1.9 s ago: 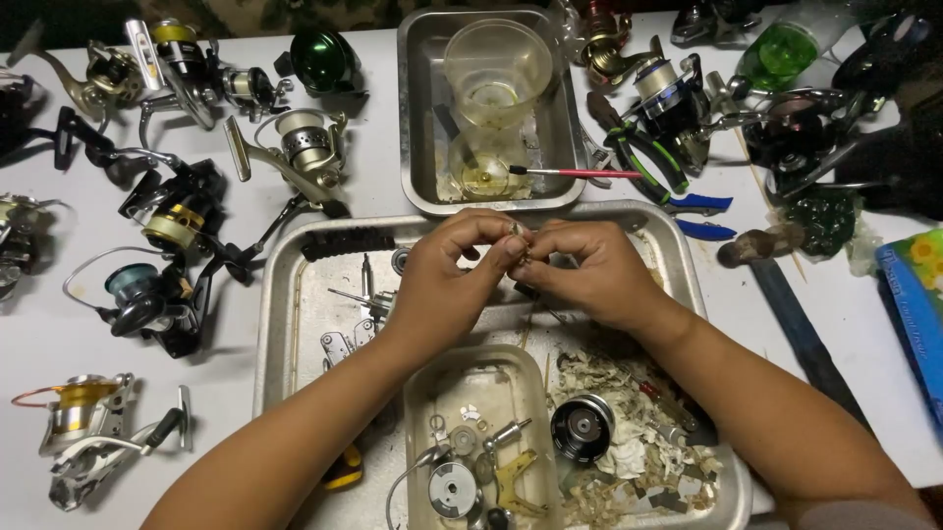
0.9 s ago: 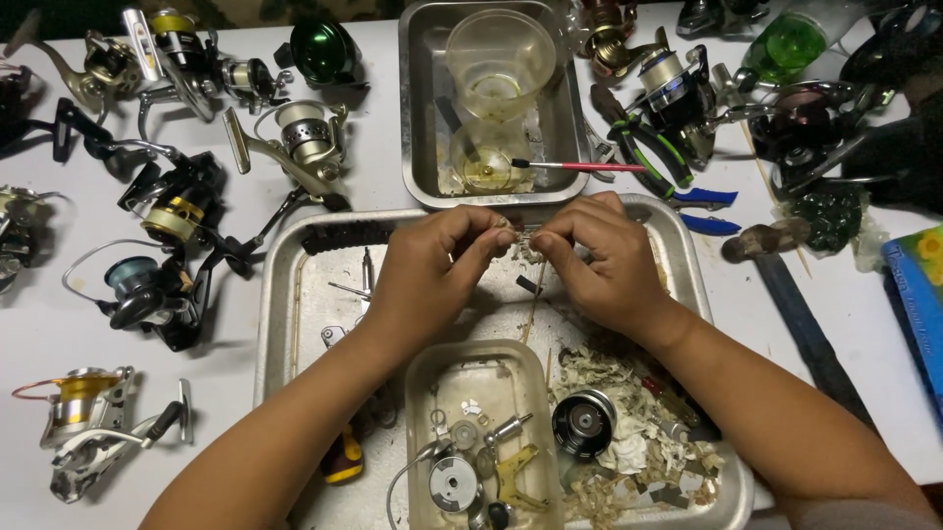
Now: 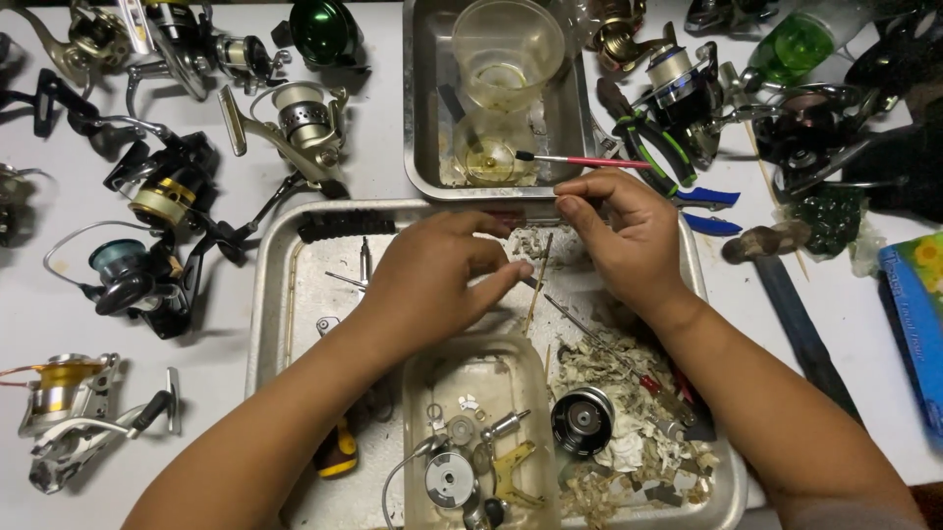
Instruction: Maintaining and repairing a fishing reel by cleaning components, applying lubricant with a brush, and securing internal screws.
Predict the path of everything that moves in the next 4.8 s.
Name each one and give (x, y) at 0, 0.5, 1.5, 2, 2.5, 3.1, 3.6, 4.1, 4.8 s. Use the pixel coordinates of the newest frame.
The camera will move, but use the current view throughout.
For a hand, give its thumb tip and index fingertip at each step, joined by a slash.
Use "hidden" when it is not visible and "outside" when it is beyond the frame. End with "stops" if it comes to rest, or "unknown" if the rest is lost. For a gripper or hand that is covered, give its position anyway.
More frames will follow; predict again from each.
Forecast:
thin metal reel shaft: (530, 197) (527, 221) (531, 230) (533, 235) (511, 220) (517, 220) (531, 245) (533, 253) (533, 235)
left hand: (522, 270)/(504, 278) (506, 231)/(508, 223) (491, 226)/(479, 218) (498, 233)/(493, 228) (489, 221)/(482, 217) (493, 225)/(486, 217) (505, 244)/(500, 241) (512, 250)/(506, 248) (503, 233)/(501, 230)
right hand: (562, 196)/(560, 191) (544, 219)/(543, 213) (606, 218)/(636, 247) (567, 244)/(576, 238) (681, 300)/(677, 281) (662, 321)/(676, 304) (548, 252)/(546, 239) (552, 263)/(557, 265) (686, 358)/(682, 340)

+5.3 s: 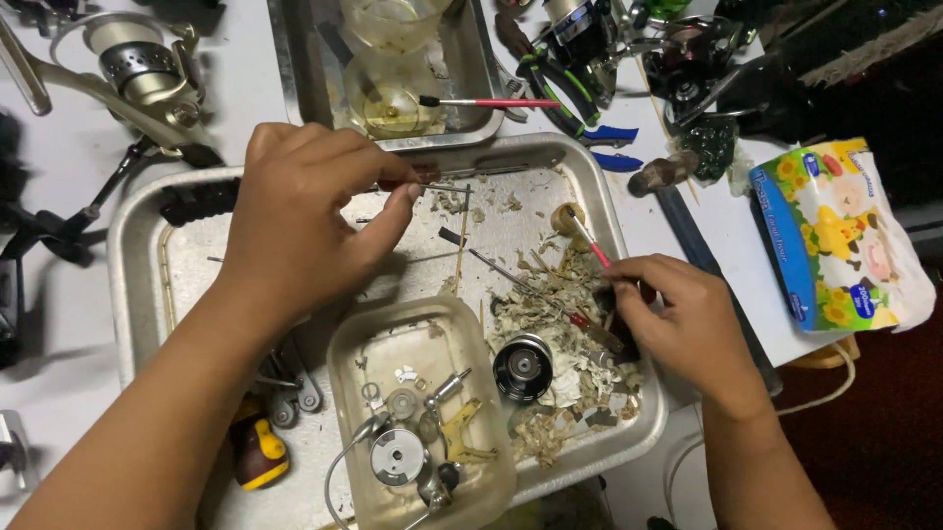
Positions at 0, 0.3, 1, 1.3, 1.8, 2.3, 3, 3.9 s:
thin metal reel shaft: (445, 187) (442, 189) (441, 194) (440, 193) (439, 194) (437, 194) (419, 158) (416, 160)
small red-handled brush: (598, 255) (644, 212) (624, 186) (619, 185) (621, 187) (642, 189) (546, 203) (494, 204)
left hand: (412, 188)/(408, 187) (410, 188)/(406, 194) (406, 194)/(400, 201) (403, 194)/(397, 204) (405, 193)/(399, 202) (405, 193)/(396, 200) (391, 161)/(393, 182) (392, 164)/(391, 184)
right hand: (625, 290)/(604, 275) (638, 292)/(646, 242) (622, 198)/(623, 195) (610, 201)/(613, 194) (619, 199)/(623, 193) (656, 177)/(661, 193) (557, 229)/(579, 215) (522, 233)/(533, 224)

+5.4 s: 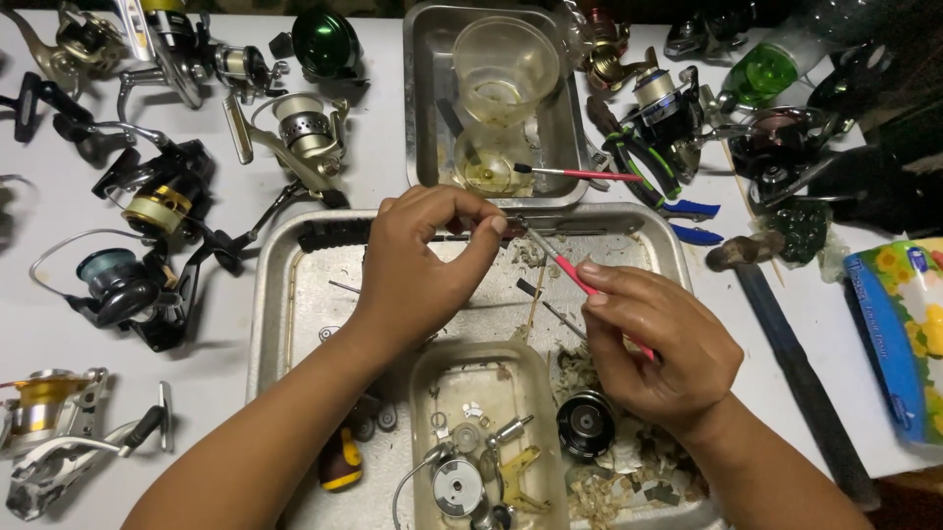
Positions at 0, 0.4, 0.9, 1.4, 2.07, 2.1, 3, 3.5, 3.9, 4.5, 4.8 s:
thin metal reel shaft: (516, 225) (514, 224) (518, 225) (522, 216) (519, 225) (519, 227) (542, 233) (554, 236) (553, 245) (589, 210) (576, 211)
small red-handled brush: (584, 286) (635, 269) (587, 283) (632, 272) (590, 285) (588, 287) (529, 240) (504, 255) (504, 253) (525, 246) (534, 260)
left hand: (502, 222)/(499, 232) (497, 219)/(497, 228) (502, 224)/(498, 237) (498, 223)/(495, 232) (504, 228)/(503, 234) (506, 229)/(504, 234) (524, 234)/(529, 231) (515, 235)/(516, 232) (518, 239)/(523, 236) (534, 267)/(528, 236) (545, 277)/(544, 240)
right hand: (584, 309)/(595, 303) (637, 285)/(647, 285) (587, 304)/(597, 298) (633, 290)/(641, 288) (590, 305)/(599, 295) (586, 307)/(595, 297) (552, 276)/(544, 236) (590, 236)/(599, 226) (583, 244)/(585, 245) (620, 218)/(620, 223) (610, 221)/(611, 226)

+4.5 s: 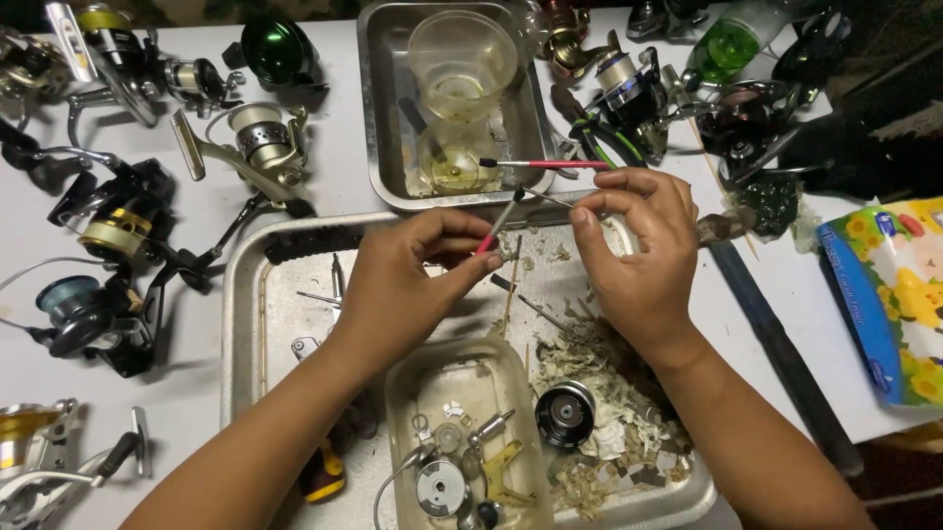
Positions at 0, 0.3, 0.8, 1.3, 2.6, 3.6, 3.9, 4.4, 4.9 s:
thin metal reel shaft: (551, 200) (537, 202) (539, 206) (552, 198) (566, 198) (563, 206) (556, 213) (575, 207) (572, 198)
small red-handled brush: (488, 241) (499, 255) (494, 255) (486, 240) (489, 243) (509, 254) (512, 259) (513, 263) (499, 246)
left hand: (498, 262)/(491, 231) (511, 271)/(507, 234) (512, 264)/(516, 240) (495, 250)/(494, 227) (497, 250)/(500, 233) (517, 269)/(520, 255) (519, 271)/(522, 257) (522, 275)/(525, 261) (507, 261)/(510, 250)
right hand: (582, 206)/(584, 211) (572, 210)/(574, 215) (568, 215)/(570, 220) (584, 206)/(585, 212) (606, 201)/(604, 205) (594, 205)/(589, 215) (586, 217)/(588, 218) (600, 210)/(603, 210) (607, 203)/(607, 205)

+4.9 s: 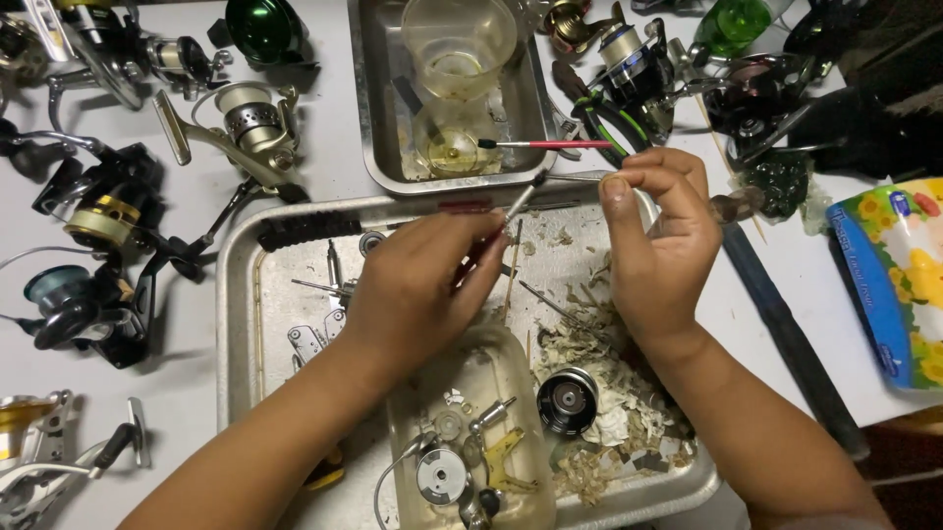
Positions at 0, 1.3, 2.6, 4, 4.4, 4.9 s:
thin metal reel shaft: (575, 178) (574, 182) (761, 166) (700, 191) (701, 192) (707, 194)
small red-handled brush: (498, 230) (472, 210) (616, 269) (584, 296) stops
open silver reel body: (345, 294) (345, 294) (345, 294) (387, 312) (373, 277) (459, 265)
left hand: (506, 245)/(509, 233) (480, 224)/(482, 217) (579, 289)/(572, 298) (357, 338)/(374, 299) (376, 331)/(382, 244) (454, 316)/(485, 240)
right hand: (611, 183)/(610, 185) (613, 187)/(610, 193) (809, 177)/(804, 180) (750, 191)/(745, 186) (746, 195)/(747, 198) (757, 189)/(755, 195)

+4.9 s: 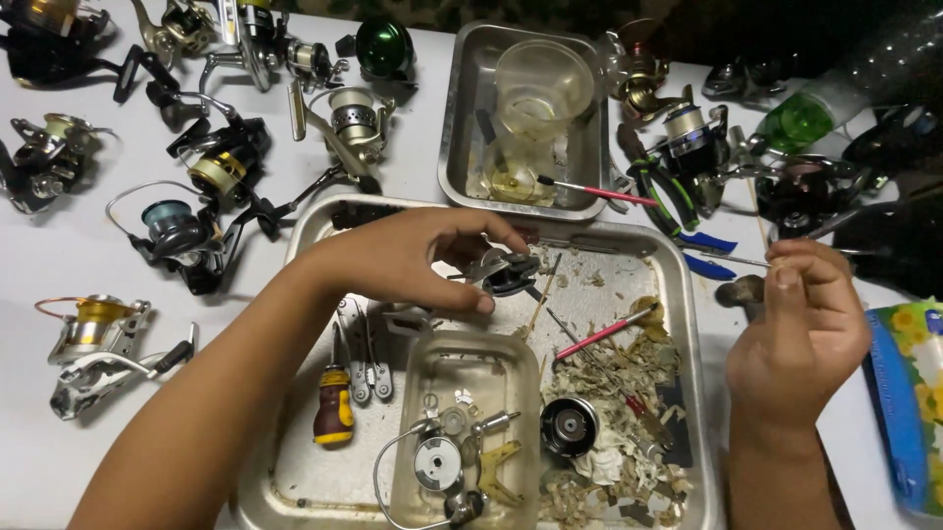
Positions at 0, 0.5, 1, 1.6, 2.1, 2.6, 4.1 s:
thin metal reel shaft: (735, 261) (604, 309) (562, 283) (567, 281) (591, 276) (609, 264) (559, 267)
open silver reel body: (498, 274) (517, 302) (513, 287) (514, 291) (520, 296) (531, 309) (523, 313)
left hand: (488, 308)/(527, 255) (505, 335)/(549, 285) (501, 320)/(542, 272) (502, 323)/(541, 273) (506, 330)/(546, 276) (510, 337)/(557, 282) (496, 353)/(556, 286)
right hand: (781, 264)/(780, 270) (647, 302)/(651, 299) (593, 280)/(596, 279) (606, 276)/(604, 274) (632, 266)/(627, 270) (637, 250)/(642, 263) (564, 259)/(563, 275)

